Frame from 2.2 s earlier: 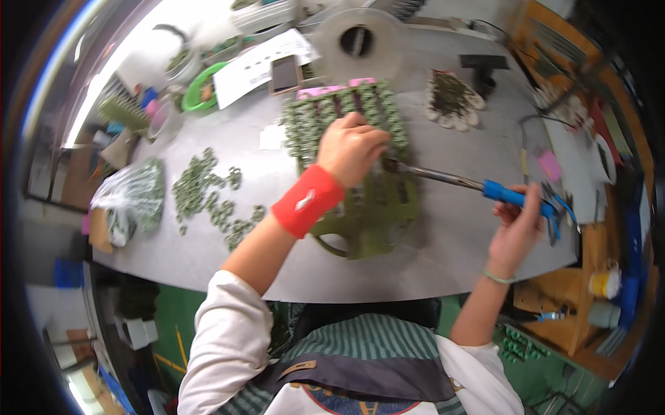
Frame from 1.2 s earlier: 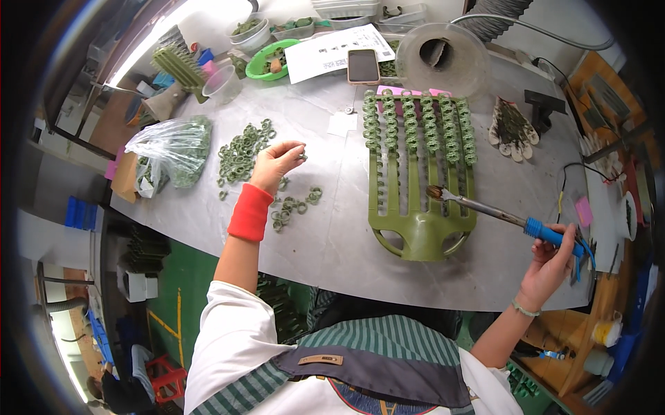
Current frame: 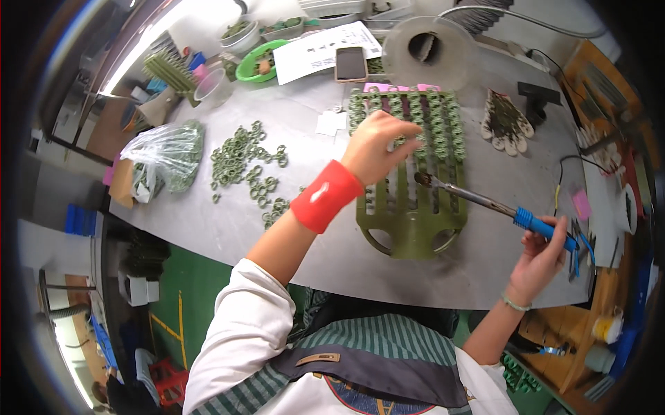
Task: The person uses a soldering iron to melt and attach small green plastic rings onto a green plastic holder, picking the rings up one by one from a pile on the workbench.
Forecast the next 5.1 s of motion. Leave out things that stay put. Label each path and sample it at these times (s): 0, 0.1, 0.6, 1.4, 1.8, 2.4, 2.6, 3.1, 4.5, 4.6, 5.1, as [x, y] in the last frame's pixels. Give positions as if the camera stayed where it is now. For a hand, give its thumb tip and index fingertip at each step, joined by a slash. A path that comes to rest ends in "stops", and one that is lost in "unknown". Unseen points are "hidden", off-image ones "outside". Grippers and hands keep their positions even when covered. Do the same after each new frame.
soldering iron with blue handle: [501, 209] [494, 211] [488, 210] [478, 188] [481, 204] [471, 203] [466, 198] [457, 187] [441, 186] [439, 184] [446, 200]
small green plastic ring: hidden hidden [287, 143] [403, 151] hidden hidden hidden hidden hidden hidden hidden
small green plastic ring: hidden hidden hidden hidden hidden [276, 147] [310, 143] [380, 152] hidden hidden hidden
left hand: [417, 146]/[417, 133] [330, 123]/[329, 118] [287, 148]/[283, 148] [398, 152]/[405, 144] [343, 121]/[345, 112] [279, 155]/[280, 142] [310, 149]/[314, 138] [377, 152]/[382, 144] [352, 157]/[357, 146] [357, 154]/[362, 145] [325, 132]/[325, 127]
right hand: [565, 220]/[546, 221] [563, 221]/[543, 223] [557, 216]/[537, 219] [531, 196]/[512, 199] [550, 213]/[530, 215] [543, 207]/[523, 211] [535, 203]/[514, 207] [511, 193]/[491, 195] [504, 189]/[485, 193] [499, 187]/[480, 191] [517, 202]/[496, 206]

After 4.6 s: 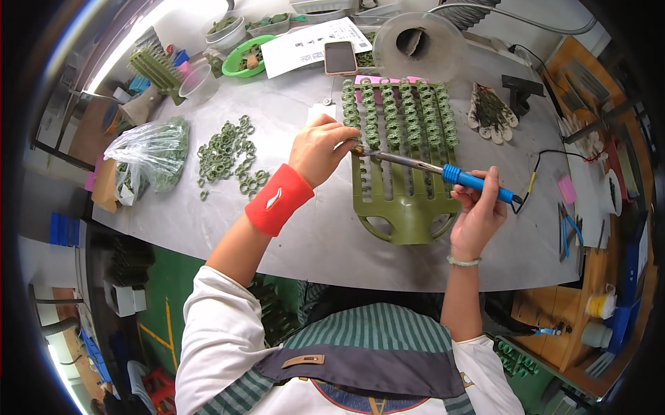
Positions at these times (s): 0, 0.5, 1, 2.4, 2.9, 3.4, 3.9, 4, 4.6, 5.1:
soldering iron with blue handle: [436, 170] [443, 185] [439, 186] [443, 190] [460, 184] [462, 185] [457, 192] [460, 193] [480, 191] [483, 190]
small green plastic ring: hidden hidden hidden [258, 157] [365, 145] [373, 151] hidden hidden hidden hidden
small green plastic ring: hidden hidden hidden hidden hidden hidden hidden [245, 169] [363, 134] [380, 142]
left hand: [353, 142]/[358, 133] [320, 122]/[318, 118] [254, 150]/[253, 146] [258, 162]/[257, 152] [362, 153]/[367, 141] [372, 154]/[379, 144] [247, 171]/[252, 163] [246, 173]/[247, 164] [367, 144]/[371, 132] [378, 148]/[386, 141]
right hand: [494, 172]/[475, 176] [511, 185]/[491, 189] [508, 184]/[488, 189] [513, 184]/[491, 192] [525, 184]/[505, 189] [524, 183]/[505, 189] [529, 188]/[508, 194] [530, 189]/[511, 195] [547, 196]/[526, 198] [543, 193]/[523, 197]

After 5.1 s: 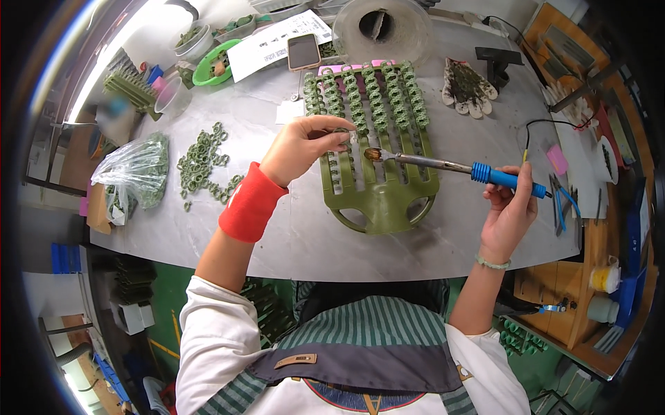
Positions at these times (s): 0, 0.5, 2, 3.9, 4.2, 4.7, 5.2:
soldering iron with blue handle: [460, 168] [451, 158] [475, 165] [487, 166] [487, 170] [482, 180] [491, 183]
small green plastic ring: [346, 131] [367, 138] hidden hidden hidden hidden hidden
left hand: [344, 137]/[352, 129] [365, 139]/[370, 129] [378, 132]/[383, 123] [405, 133]/[407, 122] [404, 136]/[407, 125] [226, 156]/[226, 149] [234, 153]/[225, 150]
right hand: [528, 166]/[507, 172] [513, 157]/[494, 163] [541, 168]/[519, 173] [547, 173]/[528, 176] [549, 175]/[531, 178] [555, 184]/[537, 185] [560, 189]/[541, 190]

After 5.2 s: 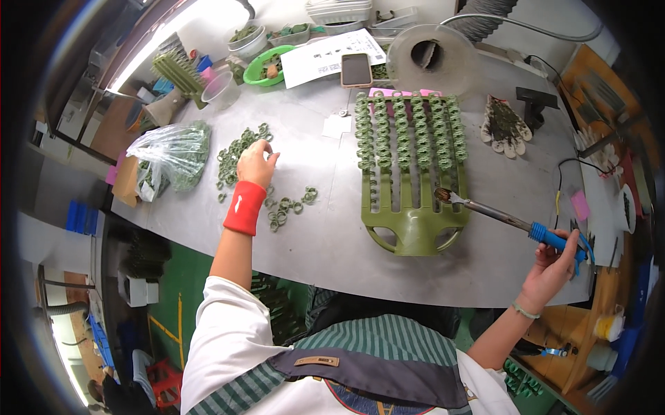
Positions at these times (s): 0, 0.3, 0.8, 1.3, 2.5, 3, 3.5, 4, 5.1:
soldering iron with blue handle: [516, 222] [527, 223] [528, 207] [531, 224] [531, 214] [530, 229] [523, 231] [522, 227] [514, 232]
small green plastic ring: [269, 154] [375, 143] [466, 169] hidden hidden hidden hidden hidden hidden
small green plastic ring: hidden hidden hidden hidden hidden hidden [306, 189] [394, 174] hidden
left hand: [277, 155]/[269, 151] [373, 149]/[375, 140] [465, 169]/[469, 162] [419, 129]/[419, 119] [465, 178]/[469, 170] [405, 139]/[403, 130] [305, 196]/[303, 187] [394, 182]/[400, 173] [312, 173]/[305, 166]
right hand: [577, 235]/[560, 234] [584, 238]/[565, 238] [576, 222]/[558, 223] [586, 240]/[571, 239] [579, 225]/[561, 227] [588, 243]/[571, 241] [585, 243]/[568, 242] [580, 240]/[560, 241] [578, 241]/[559, 242]

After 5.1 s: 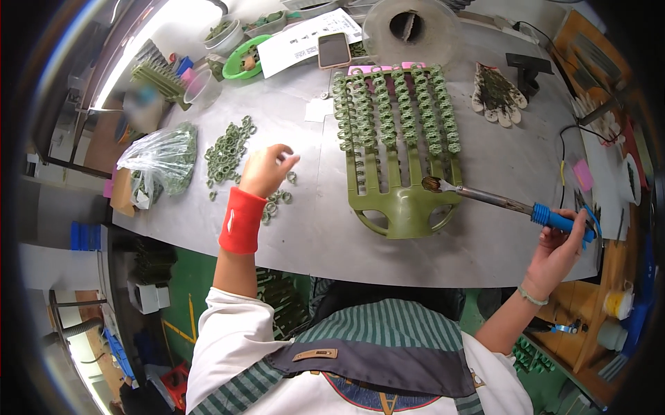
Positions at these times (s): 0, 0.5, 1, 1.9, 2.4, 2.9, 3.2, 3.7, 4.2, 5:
soldering iron with blue handle: [514, 205] [510, 197] [496, 183] [498, 200] [481, 184] [489, 194] [482, 198] [477, 198] [460, 185] [461, 199]
small green plastic ring: hidden [368, 146] [417, 149] hidden hidden hidden hidden hidden hidden hidden
small green plastic ring: hidden hidden hidden [254, 180] [388, 146] [393, 146] hidden hidden hidden hidden
small green plastic ring: hidden hidden hidden hidden hidden hidden hidden [265, 183] [362, 151] hidden
left hand: [297, 160]/[290, 154] [366, 154]/[369, 143] [414, 150]/[420, 142] [255, 181]/[249, 178] [386, 151]/[390, 140] [392, 151]/[395, 138] [255, 173]/[249, 177] [270, 184]/[260, 181] [360, 155]/[360, 146] [267, 159]/[267, 149]
right hand: [585, 215]/[564, 216] [577, 207]/[556, 208] [555, 191]/[535, 193] [572, 207]/[551, 208] [548, 189]/[525, 193] [561, 197]/[538, 201] [559, 200]/[537, 204] [555, 199]/[532, 203] [530, 188]/[508, 192] [539, 198]/[515, 204]

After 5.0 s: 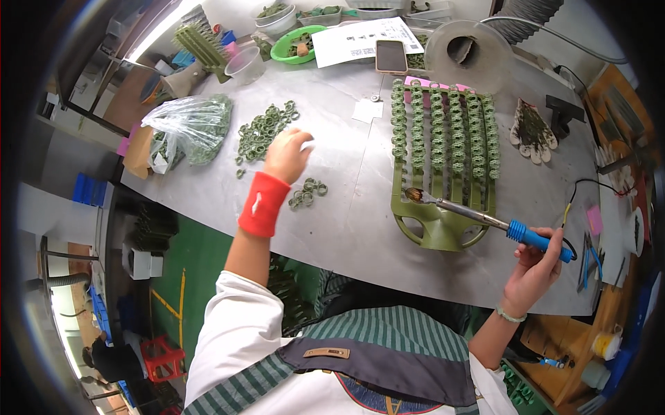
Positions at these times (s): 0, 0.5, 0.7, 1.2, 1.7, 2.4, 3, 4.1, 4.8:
soldering iron with blue handle: [495, 222] [492, 219] [489, 219] [482, 209] [479, 200] [481, 224] [495, 231] [489, 225] [480, 203]
small green plastic ring: hidden hidden [274, 169] [351, 158] [403, 160] hidden hidden hidden hidden
small green plastic ring: hidden hidden hidden hidden hidden hidden hidden [285, 154] [403, 171]
left hand: [310, 147]/[312, 138] [275, 152]/[274, 150] [278, 173]/[267, 175] [353, 165]/[354, 153] [402, 162]/[406, 156] [338, 152]/[349, 142] [368, 144]/[397, 135] [287, 156]/[280, 155] [399, 174]/[404, 166]
right hand: [561, 232]/[540, 234] [561, 229]/[539, 230] [559, 228]/[537, 228] [549, 221]/[531, 221] [534, 212]/[514, 213] [552, 233]/[531, 237] [563, 244]/[542, 247] [560, 235]/[540, 237] [537, 208]/[517, 212]

